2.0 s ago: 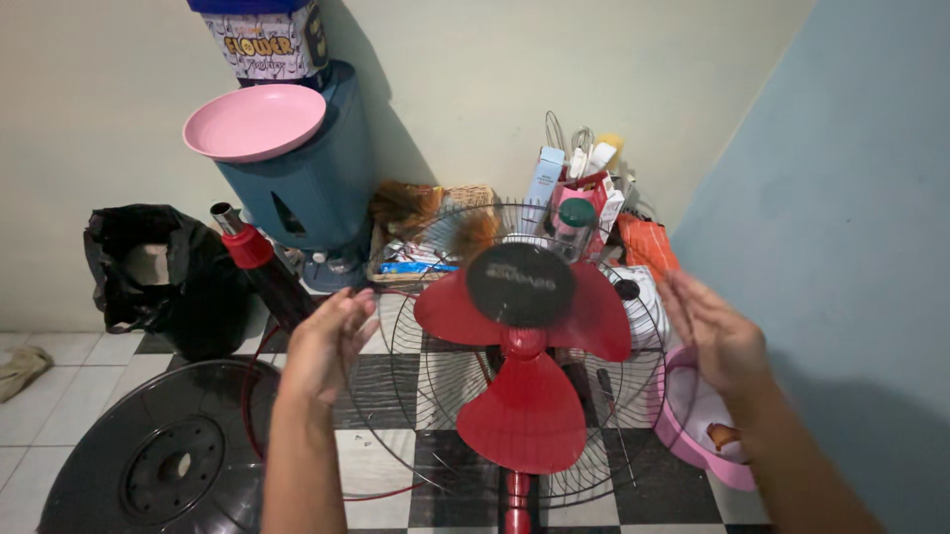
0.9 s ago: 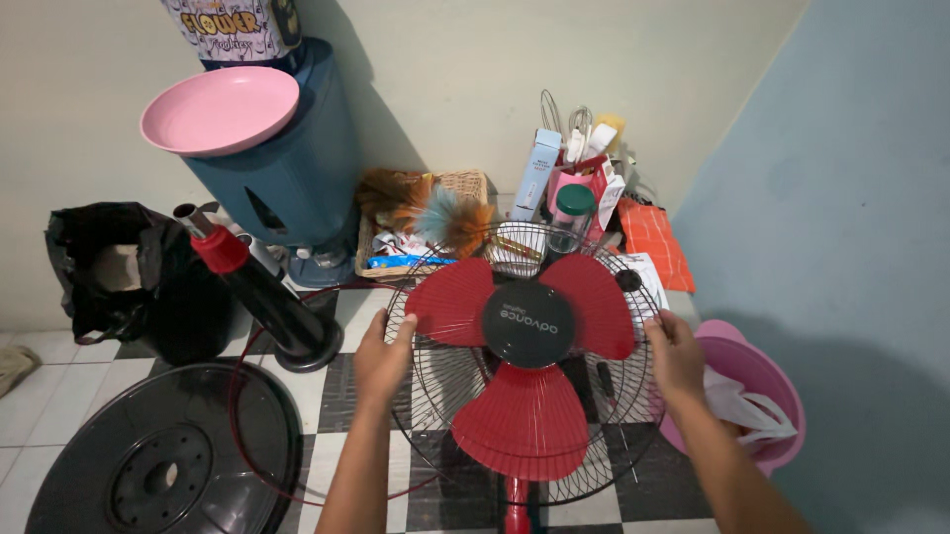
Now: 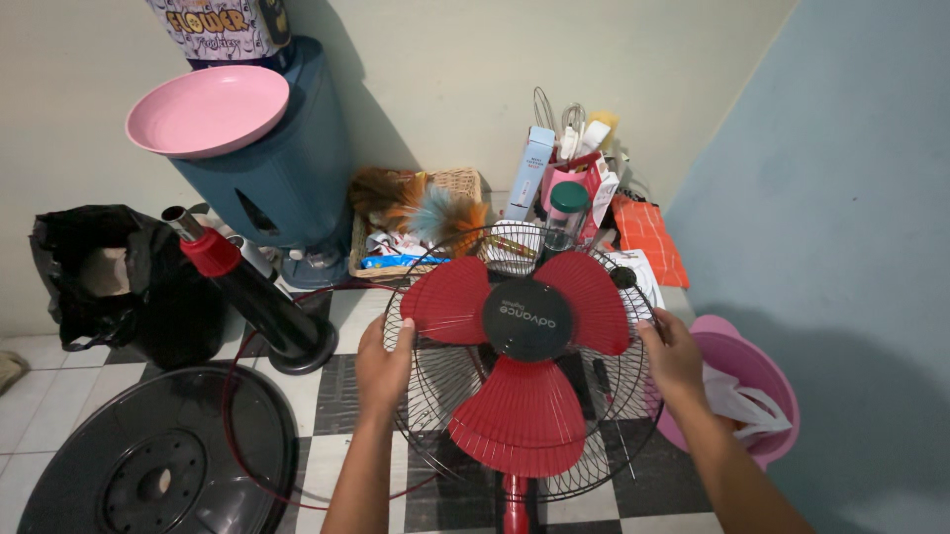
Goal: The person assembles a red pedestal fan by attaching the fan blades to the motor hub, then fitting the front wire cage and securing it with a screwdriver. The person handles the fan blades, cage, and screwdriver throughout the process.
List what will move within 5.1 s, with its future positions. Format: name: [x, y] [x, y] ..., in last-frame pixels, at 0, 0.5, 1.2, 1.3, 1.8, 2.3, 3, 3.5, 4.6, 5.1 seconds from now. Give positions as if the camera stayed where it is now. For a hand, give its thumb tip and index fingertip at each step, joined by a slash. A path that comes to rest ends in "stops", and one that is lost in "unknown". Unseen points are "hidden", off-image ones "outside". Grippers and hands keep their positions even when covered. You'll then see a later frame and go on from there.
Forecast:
black front wire fan cage with logo: [527, 338] [514, 332] [514, 332] [514, 332] [514, 332] [514, 332] [514, 332] [514, 332] [522, 333] [521, 317]
red plastic cage rim ring: [335, 398] [335, 398] [347, 392] [345, 393] [274, 385] [242, 380] [259, 393] [311, 402] [305, 408] [305, 408]
left hand: [408, 322]/[382, 315] [341, 403]/[335, 396] [286, 487]/[280, 500] [282, 490]/[279, 498] [223, 494]/[232, 499] [170, 509]/[186, 508] [193, 523]/[201, 528] [234, 510]/[224, 520] [424, 327]/[417, 334] [387, 306]/[390, 308]
right hand: [644, 324]/[656, 312] [629, 315]/[641, 296] [441, 426]/[434, 412] [420, 455]/[411, 446] [384, 532]/[369, 524] outside outside [592, 346]/[597, 328] [664, 313]/[657, 319] [674, 298]/[677, 317]

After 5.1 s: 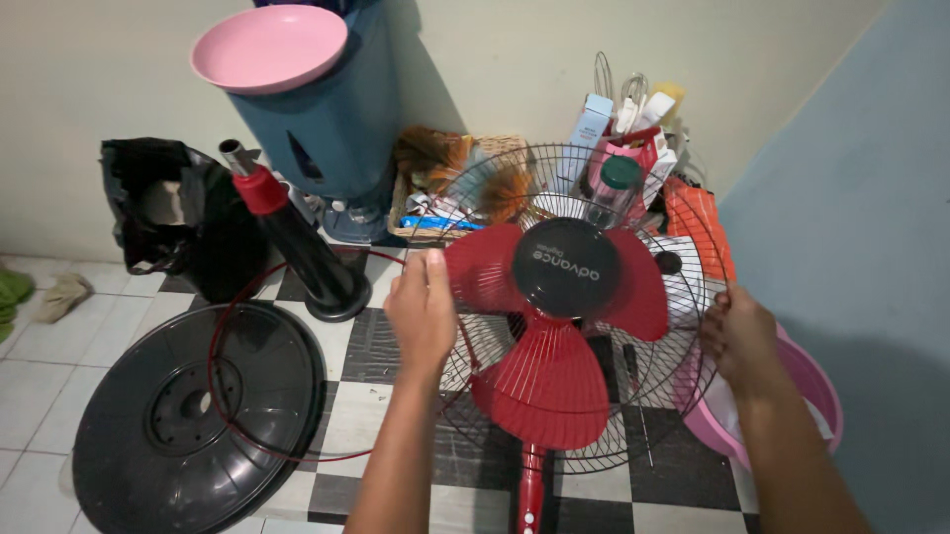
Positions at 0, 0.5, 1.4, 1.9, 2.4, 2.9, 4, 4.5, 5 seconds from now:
black front wire fan cage with logo: [566, 282] [438, 332] [383, 401] [411, 402] [408, 424] [406, 452] [218, 436] [245, 418] [268, 401]
red plastic cage rim ring: [341, 355] [341, 355] [330, 315] [252, 253] [208, 250] [65, 313] outside outside [158, 347]
left hand: [434, 254]/[435, 259] [182, 407]/[195, 396] [290, 415]/[296, 413] [191, 348]/[191, 335] [161, 378]/[161, 365] [68, 475]/[67, 465] outside outside [176, 518]/[178, 511]
right hand: [725, 285]/[726, 304] [598, 288]/[601, 311] [540, 326]/[546, 347] [547, 327]/[554, 349] [542, 328]/[553, 352] [528, 330]/[535, 348] [409, 344]/[406, 366] [407, 344]/[403, 361] [421, 342]/[412, 355]

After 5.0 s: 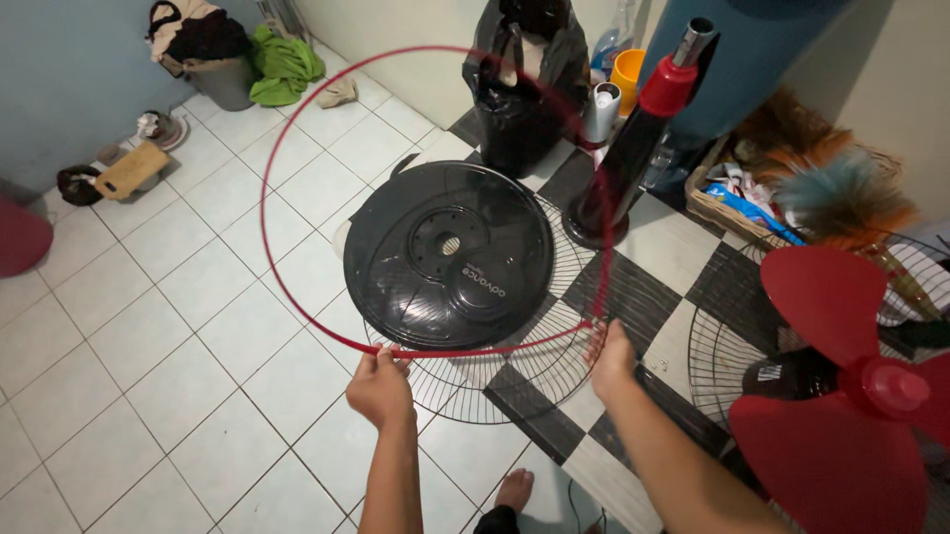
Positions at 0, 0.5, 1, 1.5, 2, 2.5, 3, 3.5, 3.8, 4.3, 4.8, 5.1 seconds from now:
red plastic cage rim ring: [436, 202] [442, 234] [448, 245] [469, 221] [643, 277] [787, 335] [850, 396] [875, 405] [866, 412] [853, 420] stops
left hand: [383, 350]/[383, 343] [396, 351]/[394, 344] [390, 342]/[391, 336] [373, 321]/[374, 310] [491, 290]/[495, 275] [613, 291]/[616, 285] [681, 316]/[666, 295] [701, 316]/[680, 293] [690, 320]/[671, 298] [672, 331]/[662, 313] [679, 335]/[670, 316] [683, 340]/[672, 329]
right hand: [617, 319]/[600, 326] [628, 317]/[606, 316] [619, 302]/[616, 291] [620, 315]/[645, 292] [807, 351]/[797, 333] outside outside outside outside outside outside outside

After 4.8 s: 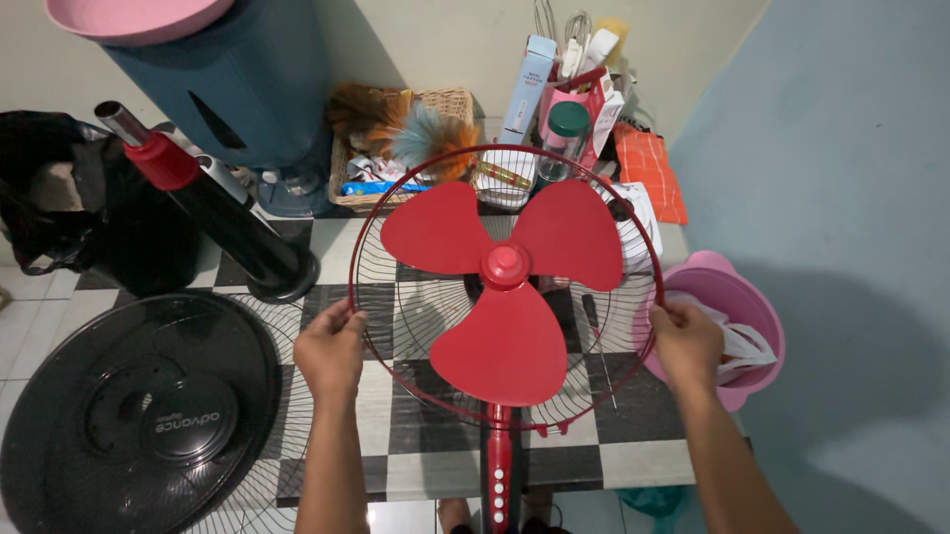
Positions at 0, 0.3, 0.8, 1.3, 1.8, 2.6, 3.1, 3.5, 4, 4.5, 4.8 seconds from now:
red plastic cage rim ring: [506, 288] [505, 286] [510, 297] [504, 287] [507, 283] [510, 273] [509, 305] [495, 315] [498, 298] [512, 287] [517, 295]
left hand: [362, 313]/[351, 302] [363, 317]/[357, 312] [382, 347]/[372, 343] [366, 330]/[363, 331] [369, 327]/[358, 324] [373, 334]/[365, 327] [371, 332]/[369, 329] [364, 333]/[360, 329] stops
right hand: [654, 310]/[659, 310] [652, 313]/[663, 316] [642, 331]/[653, 329] [647, 322]/[652, 331] [649, 319]/[652, 332] [649, 326]/[654, 331] [647, 309]/[658, 308] [568, 180]/[569, 168] [430, 173]/[415, 161] [431, 160]/[419, 159] [453, 166]/[439, 161]

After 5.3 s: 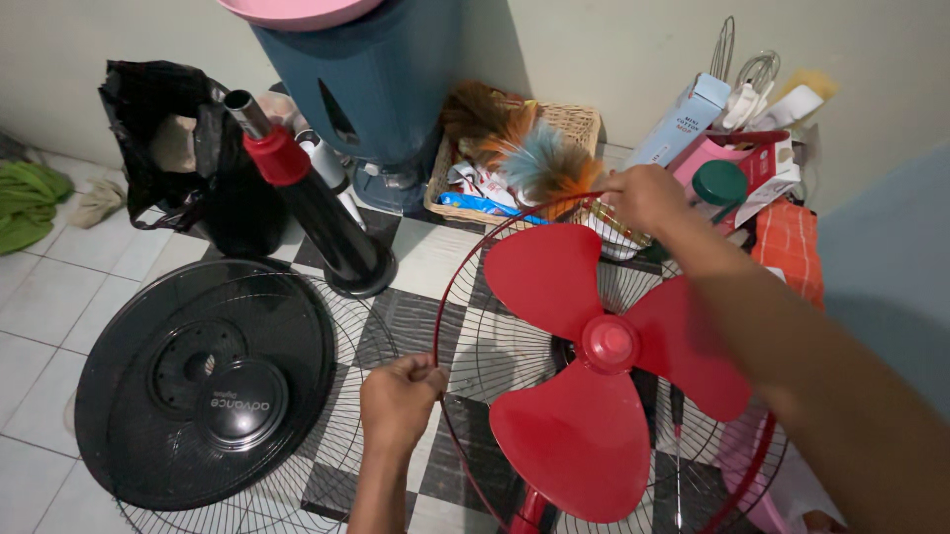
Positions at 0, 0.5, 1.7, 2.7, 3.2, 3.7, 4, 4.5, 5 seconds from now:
red plastic cage rim ring: [609, 374] [606, 371] [602, 374] [588, 380] [601, 381] [597, 378] [600, 378] stops
right hand: [605, 201]/[599, 189] [600, 202]/[593, 194] [687, 222]/[684, 209] [742, 312]/[757, 294] [771, 316]/[767, 297] [775, 324]/[772, 319] [774, 322]/[776, 319] [783, 323]/[789, 317] [692, 504]/[693, 492]

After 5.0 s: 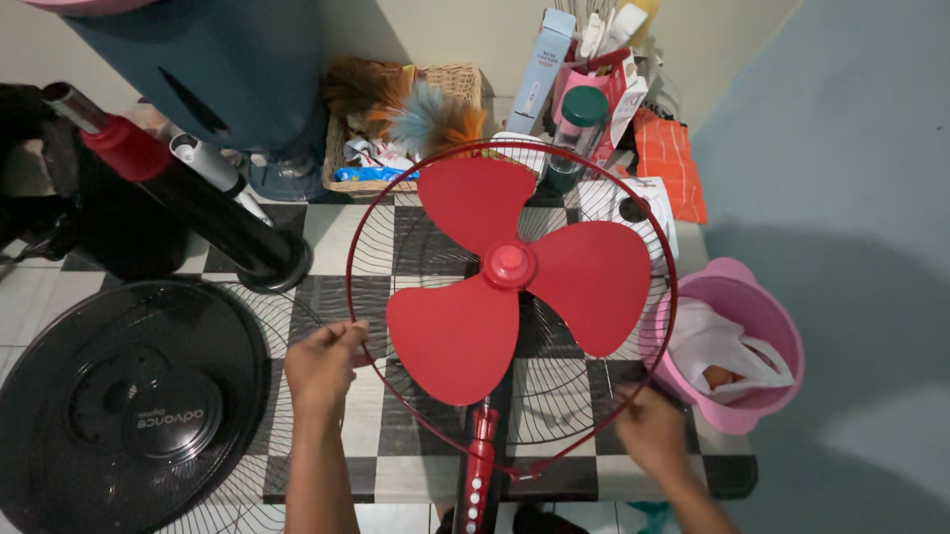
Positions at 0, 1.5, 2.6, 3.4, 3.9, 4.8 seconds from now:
red plastic cage rim ring: [512, 309] [515, 307] [517, 302] [463, 319] [512, 307] [796, 299]
black-handled screwdriver: [607, 368] [655, 431] [567, 450] [628, 471] [593, 484] [907, 522]
left hand: [361, 323]/[359, 327] [362, 312]/[361, 318] [365, 318]/[363, 324] [347, 326]/[353, 333] [482, 330]/[477, 339] [678, 517]/[655, 521]
right hand: [616, 400]/[617, 391] [662, 453]/[664, 450] [548, 471]/[546, 470] [638, 420]/[634, 414] [551, 505]/[549, 461] outside/[943, 436]

